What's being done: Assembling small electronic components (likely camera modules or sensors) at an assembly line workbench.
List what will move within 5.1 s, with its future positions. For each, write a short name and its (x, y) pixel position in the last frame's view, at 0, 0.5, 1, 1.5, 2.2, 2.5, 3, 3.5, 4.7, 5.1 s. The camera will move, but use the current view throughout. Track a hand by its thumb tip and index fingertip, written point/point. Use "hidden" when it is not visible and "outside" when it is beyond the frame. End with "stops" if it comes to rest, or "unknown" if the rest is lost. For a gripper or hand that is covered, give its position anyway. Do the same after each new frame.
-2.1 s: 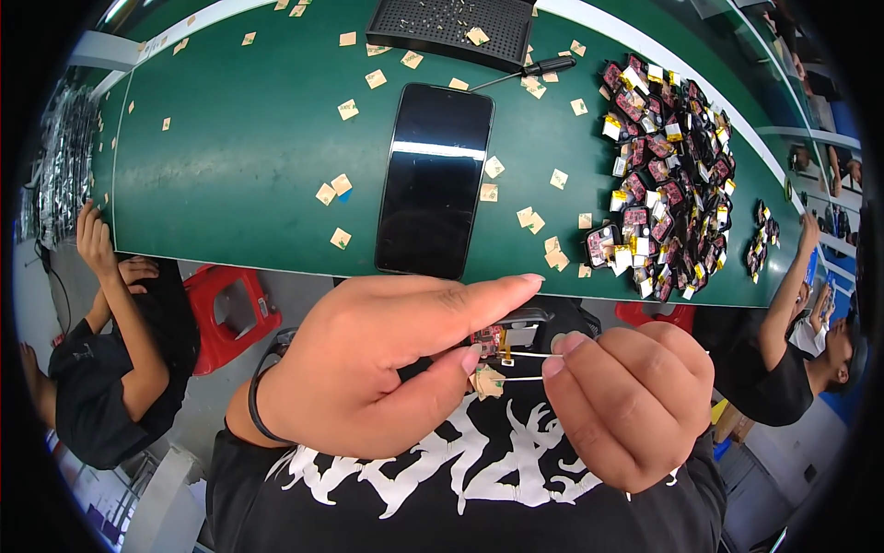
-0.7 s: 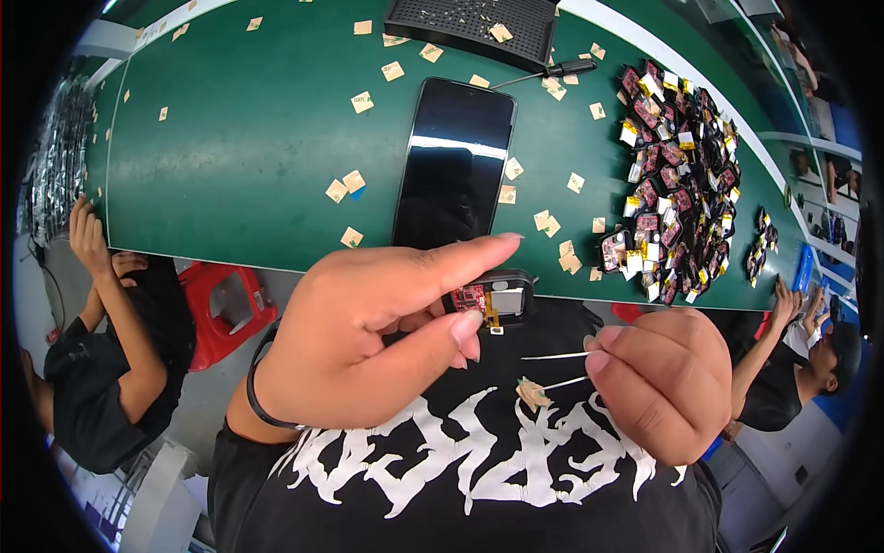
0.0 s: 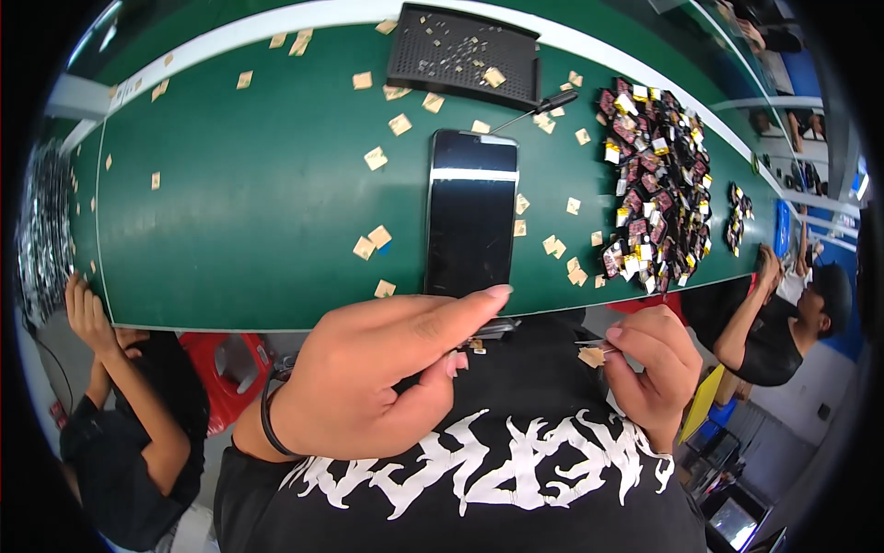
metal tweezers: (599, 346) (634, 318) (596, 308) (594, 314) (634, 273) (649, 286) (631, 275) (618, 274) stops
black module with red circuit board and battery: (492, 329) (212, 221) (216, 212) (216, 212) hidden hidden hidden hidden hidden hidden
left hand: (431, 354)/(500, 296) (199, 232)/(200, 222) (376, 224)/(361, 186) (590, 266)/(589, 243) (593, 273)/(589, 233) (594, 270)/(592, 226) (585, 268)/(598, 227) (579, 267)/(594, 232) (591, 266)/(587, 236) (588, 279)/(587, 247)
right hand: (608, 349)/(617, 337) (625, 314)/(640, 283) (606, 290)/(609, 276) (603, 291)/(607, 276) (634, 296)/(629, 290) (643, 292)/(653, 276) (628, 284)/(635, 277) (626, 284)/(638, 277) (618, 292)/(631, 280) (618, 294)/(631, 275)

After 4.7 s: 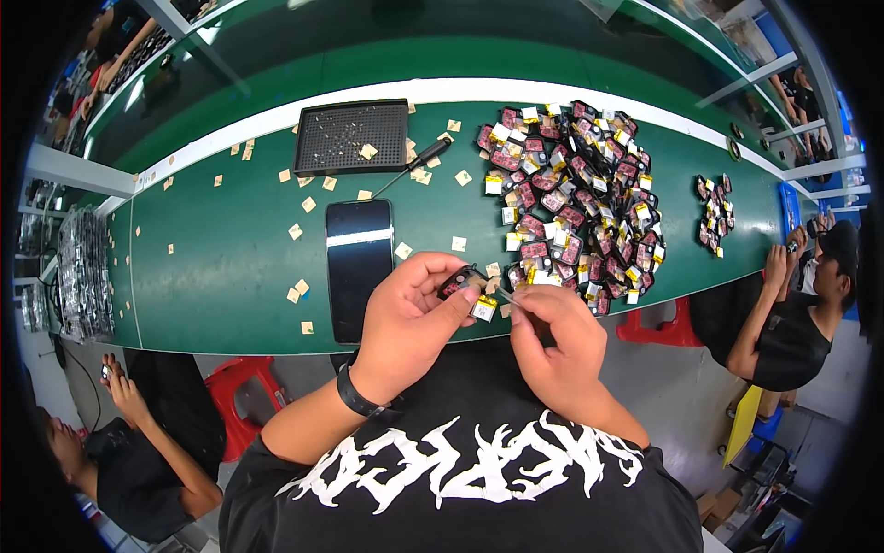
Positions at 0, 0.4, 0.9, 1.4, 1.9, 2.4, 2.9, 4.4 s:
black module with red circuit board and battery: (460, 285) (469, 288) (467, 292) (469, 292) (470, 288) (481, 289) (488, 311) (544, 458)
left hand: (470, 293)/(467, 266) (473, 306)/(469, 276) (469, 309)/(467, 281) (470, 314)/(469, 289) (464, 310)/(462, 279) (467, 309)/(468, 283) (463, 328)/(469, 303) (528, 394)/(529, 379)
right hand: (515, 316)/(520, 301) (516, 318)/(514, 296) (515, 324)/(515, 307) (508, 323)/(509, 306) (518, 320)/(514, 318) (520, 314)/(519, 316) (504, 330)/(514, 328) (549, 396)/(555, 385)

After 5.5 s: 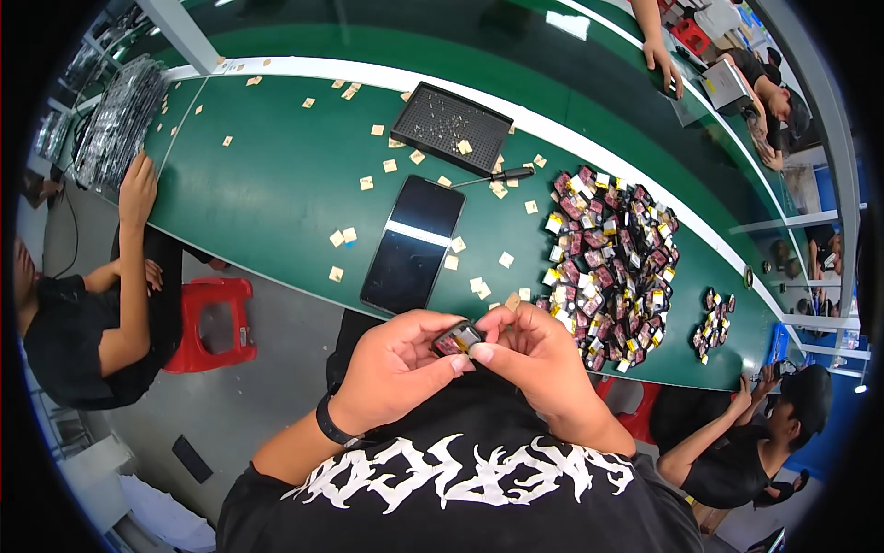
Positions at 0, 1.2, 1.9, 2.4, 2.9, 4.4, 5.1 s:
black module with red circuit board and battery: (457, 340) (270, 142) hidden hidden hidden hidden hidden
left hand: (452, 358)/(462, 325) (403, 381)/(430, 346) (353, 214)/(343, 224) (359, 220)/(346, 231) (354, 214)/(342, 226) (353, 189)/(335, 205) (352, 179)/(331, 195)
right hand: (479, 347)/(481, 332) (416, 375)/(381, 326) (464, 414)/(455, 413) (463, 388)/(457, 388) (458, 378)/(453, 378) (574, 407)/(570, 409) (643, 437)/(642, 440)

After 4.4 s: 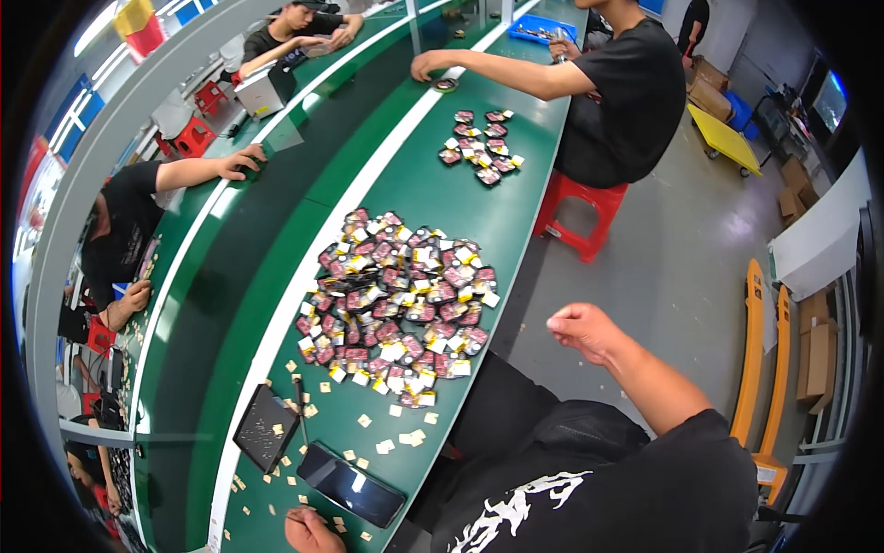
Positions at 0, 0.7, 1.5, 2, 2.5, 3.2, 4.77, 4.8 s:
left hand: (305, 511)/(319, 520) (299, 508)/(313, 520) (309, 508)/(321, 518) (429, 439)/(409, 443) (221, 418)/(213, 415) (219, 434)/(224, 439) (204, 447)/(205, 449) (206, 446)/(207, 449)
right hand: (548, 326)/(552, 328) (558, 308)/(565, 304) (282, 411)/(317, 407) (390, 428)/(383, 436) (458, 382)/(461, 384) (453, 353)/(462, 355) (403, 364)/(407, 362) (398, 361)/(403, 357)

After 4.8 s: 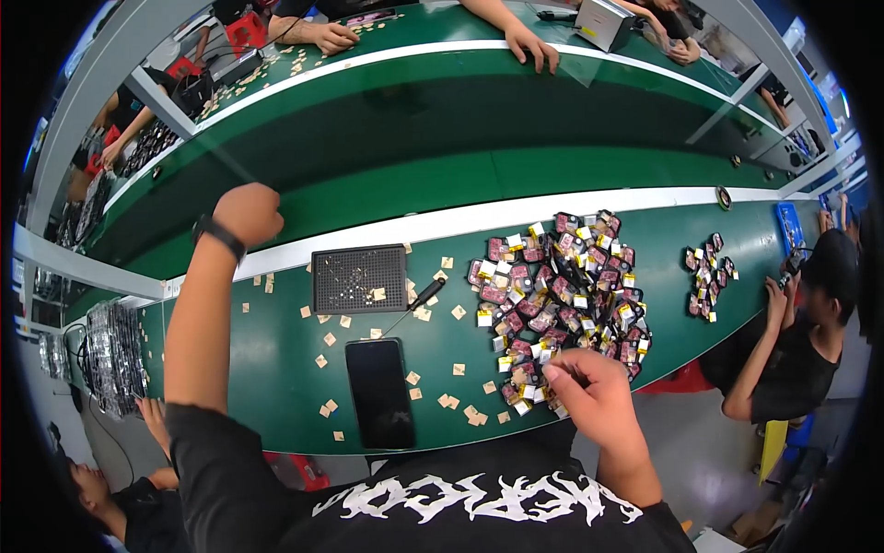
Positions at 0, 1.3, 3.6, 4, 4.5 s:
metal tweezers: hidden (488, 298) (451, 428) (467, 439) hidden
black module with red circuit board and battery: hidden (484, 282) (437, 416) (426, 427) (440, 422)
left hand: (269, 220)/(265, 221) (382, 331)/(392, 318) (427, 431)/(438, 394) (427, 440)/(446, 406) (427, 440)/(443, 398)
right hand: (547, 369)/(549, 368) (509, 303)/(498, 287) (454, 436)/(468, 431) (471, 445)/(479, 428) (456, 435)/(458, 422)

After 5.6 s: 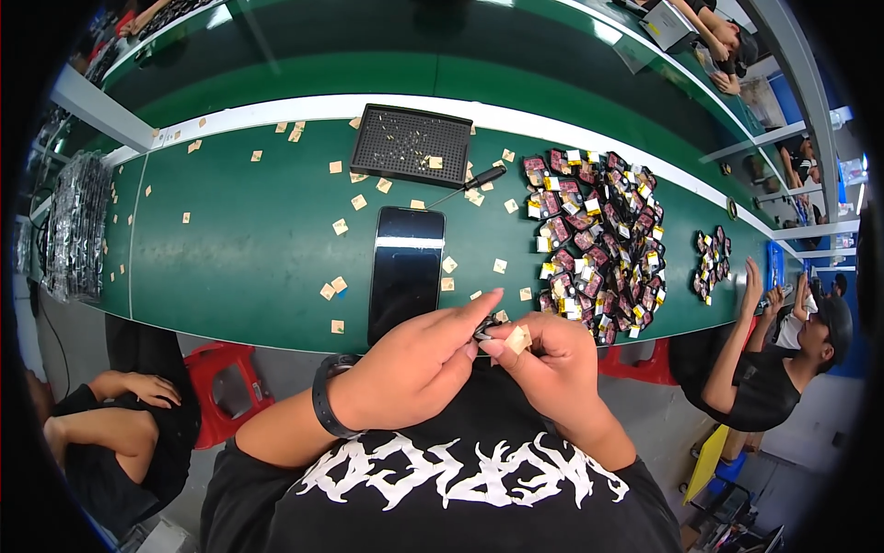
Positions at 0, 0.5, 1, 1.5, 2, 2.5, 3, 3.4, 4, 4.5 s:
metal tweezers: hidden hidden hidden hidden hidden (528, 254) (517, 274) (507, 292) (489, 325) hidden
black module with red circuit board and battery: (486, 329) (482, 324) (443, 304) (441, 310) (308, 258) (204, 243) stops
black module with red circuit board and battery: hidden hidden hidden hidden hidden (546, 235) (488, 333) (470, 302) (480, 303) (473, 311)
left hand: (465, 347)/(500, 291) (460, 352)/(492, 290) (445, 325)/(456, 283) (417, 360)/(448, 273) (297, 278)/(297, 241) (190, 247)/(175, 230) (475, 311)/(500, 296) (469, 315)/(473, 280) (466, 320)/(469, 300) (464, 320)/(460, 292)
right hand: (486, 345)/(491, 339) (474, 331)/(489, 322) (524, 317)/(518, 301) (548, 313)/(556, 303) (563, 304)/(574, 286) (537, 264)/(543, 253) (524, 352)/(525, 328) (539, 322)/(548, 345) (496, 335)/(517, 335) (523, 345)/(538, 309)

